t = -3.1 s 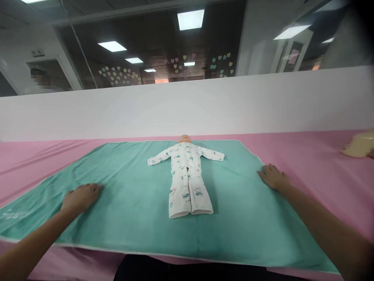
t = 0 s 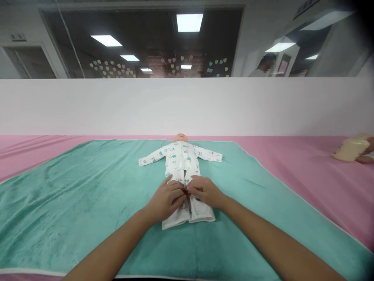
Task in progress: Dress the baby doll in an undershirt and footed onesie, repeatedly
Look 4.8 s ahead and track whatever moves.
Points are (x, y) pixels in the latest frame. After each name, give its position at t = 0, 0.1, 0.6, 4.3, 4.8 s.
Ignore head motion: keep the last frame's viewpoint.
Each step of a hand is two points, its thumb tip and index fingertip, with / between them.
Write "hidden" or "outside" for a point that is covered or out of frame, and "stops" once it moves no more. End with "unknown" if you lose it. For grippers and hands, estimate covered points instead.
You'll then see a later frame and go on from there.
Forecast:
left hand: (184, 196)/(187, 201) (183, 195)/(187, 200) (169, 177)/(172, 179) unknown
right hand: (189, 188)/(189, 198) (192, 183)/(188, 193) (204, 170)/(203, 167) (226, 181)/(219, 169) (200, 159)/(199, 164)

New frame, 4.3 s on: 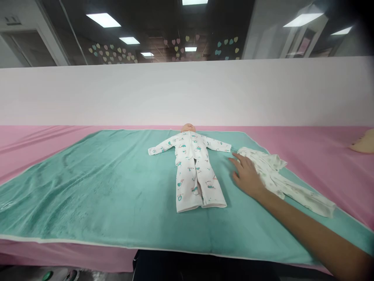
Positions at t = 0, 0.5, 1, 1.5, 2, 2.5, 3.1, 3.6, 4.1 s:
white baby shirt with teal print: (191, 145) (191, 145) (191, 145) (192, 147) (193, 150) (196, 150) stops
white baby pants with teal print: (198, 184) (198, 184) (198, 184) (198, 189) (198, 194) stops
right hand: (237, 171)/(230, 159) (209, 150)/(208, 154) (196, 153)/(195, 152) (199, 156)/(200, 150) (196, 138)/(200, 141) (196, 136)/(197, 141) (203, 136)/(203, 140) (193, 146)/(195, 149) (197, 144)/(198, 148)

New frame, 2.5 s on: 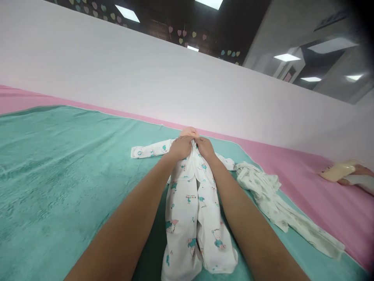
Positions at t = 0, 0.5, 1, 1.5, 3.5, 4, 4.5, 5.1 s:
white baby shirt with teal print: (190, 155) (192, 156) (189, 158) (192, 159) (202, 154) (190, 148) (166, 159) (165, 160)
left hand: (190, 143)/(196, 139) (190, 143)/(196, 144) (188, 150)/(195, 147) unknown
right hand: (197, 139)/(196, 146) (206, 142)/(205, 146) (194, 152)/(194, 156) (200, 151)/(199, 156) (229, 159)/(224, 165) (229, 165)/(229, 162) (170, 147)/(172, 143) (173, 153)/(173, 149)

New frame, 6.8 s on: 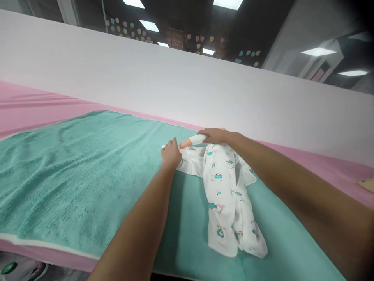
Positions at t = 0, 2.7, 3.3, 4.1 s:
baby doll with white cloth body: (221, 155) (196, 150) (215, 160) (215, 159)
white baby shirt with teal print: (192, 162) (234, 167) (240, 172) (246, 175)
white baby pants with teal print: (231, 203) (231, 203) (231, 203) (224, 210)
left hand: (177, 150)/(178, 141) (221, 145)/(221, 142) (231, 146)/(230, 142) (207, 158)/(202, 156)
right hand: (206, 141)/(200, 137) (263, 166)/(260, 166) (262, 164)/(259, 167) (227, 167)/(232, 165)

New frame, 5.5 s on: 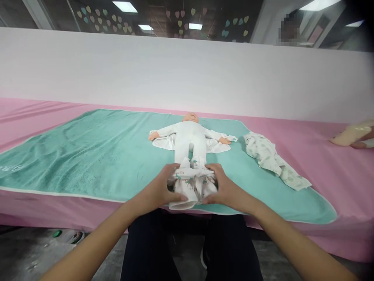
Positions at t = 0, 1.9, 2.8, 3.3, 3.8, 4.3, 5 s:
baby doll with white cloth body: (191, 136) (191, 136) (190, 135) (174, 127) (90, 120) (100, 123) (110, 126)
white baby shirt with teal print: (210, 144) (210, 144) (210, 144) (210, 144) (210, 144) (210, 144) (193, 143)
white baby pants with teal print: (193, 186) (119, 166) (140, 161) (140, 161) (140, 161) (140, 161) (157, 156)
left hand: (184, 192)/(181, 167) (134, 160)/(129, 158) (178, 137)/(177, 139) (163, 132)/(162, 123) (61, 156)/(72, 149) (65, 157)/(64, 155) (156, 162)/(157, 154)
right hand: (204, 193)/(205, 166) (157, 172)/(155, 169) (205, 131)/(202, 134) (184, 123)/(178, 126) (111, 119)/(112, 119) unknown

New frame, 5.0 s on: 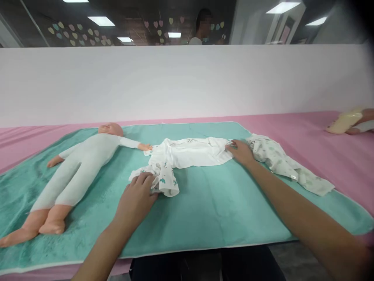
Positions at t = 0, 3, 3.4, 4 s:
cream baby garment with pale green print: (283, 162) (283, 162) (285, 156) (262, 157)
right hand: (226, 147)/(229, 142) (291, 146)/(289, 141) (280, 128)/(283, 133) (275, 98)/(271, 115)

